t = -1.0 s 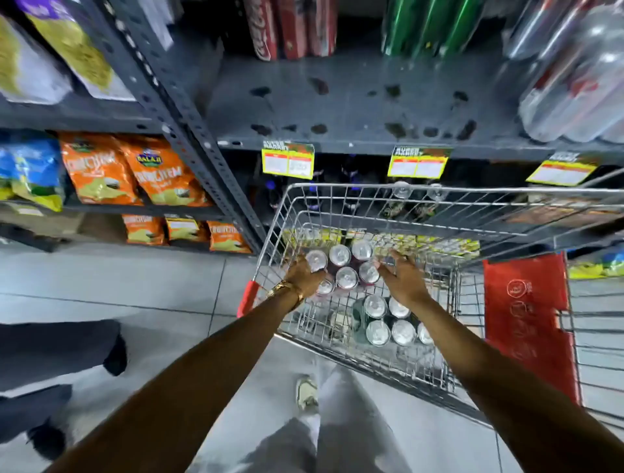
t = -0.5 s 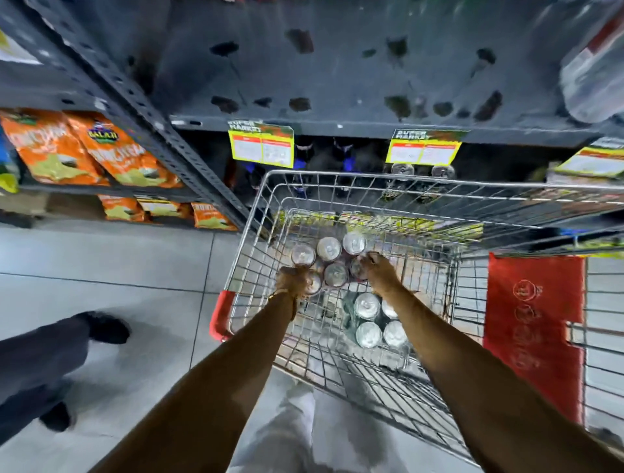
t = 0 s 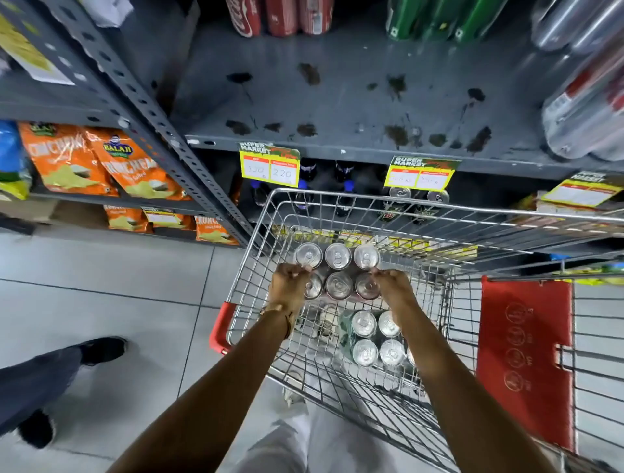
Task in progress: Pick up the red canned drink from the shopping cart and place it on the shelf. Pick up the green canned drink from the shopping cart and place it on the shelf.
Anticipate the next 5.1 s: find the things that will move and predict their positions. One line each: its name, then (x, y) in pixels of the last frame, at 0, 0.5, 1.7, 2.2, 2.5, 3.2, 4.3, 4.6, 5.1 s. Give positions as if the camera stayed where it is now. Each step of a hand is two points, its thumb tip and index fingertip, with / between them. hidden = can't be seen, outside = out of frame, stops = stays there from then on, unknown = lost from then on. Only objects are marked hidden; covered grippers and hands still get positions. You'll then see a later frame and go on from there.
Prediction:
six-pack of red cola cans: (337, 272) (347, 169) (273, 54) (262, 70) stops
six-pack of green soda cans: (380, 338) (380, 338) (380, 338) (380, 338) (380, 338) (389, 337) (491, 89) (477, 55) (471, 55)
left hand: (309, 269)/(314, 277) (282, 161)/(267, 174) (246, 61)/(196, 46) (360, 264)/(332, 228) (374, 307)/(349, 289) (367, 324)/(360, 332) (434, 14)/(403, 61) outside/(405, 29) (418, 20)/(405, 43)
right hand: (372, 265)/(370, 278) (414, 149)/(413, 153) (326, 33)/(355, 22) (389, 265)/(396, 249) (412, 316)/(417, 320) (413, 339)/(412, 340) (573, 71)/(570, 104) (550, 29)/(532, 78) (531, 22)/(525, 37)

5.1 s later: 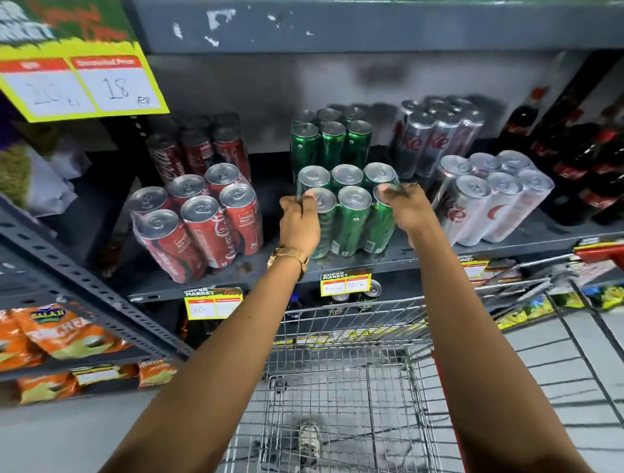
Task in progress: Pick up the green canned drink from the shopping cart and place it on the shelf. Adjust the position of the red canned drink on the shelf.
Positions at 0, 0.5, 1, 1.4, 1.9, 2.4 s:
six-pack of red cola cans: (197, 220) (197, 220) (197, 220) (245, 208) (220, 220) (219, 222)
left hand: (308, 192)/(304, 204) (312, 195)/(308, 209) (264, 218)/(256, 207) (215, 208)/(190, 215) (159, 216)/(158, 216) (157, 215)/(157, 214)
right hand: (378, 183)/(380, 188) (384, 187)/(387, 192) (326, 176)/(329, 162) (264, 190)/(276, 193) (229, 209)/(243, 223) (229, 207)/(243, 217)

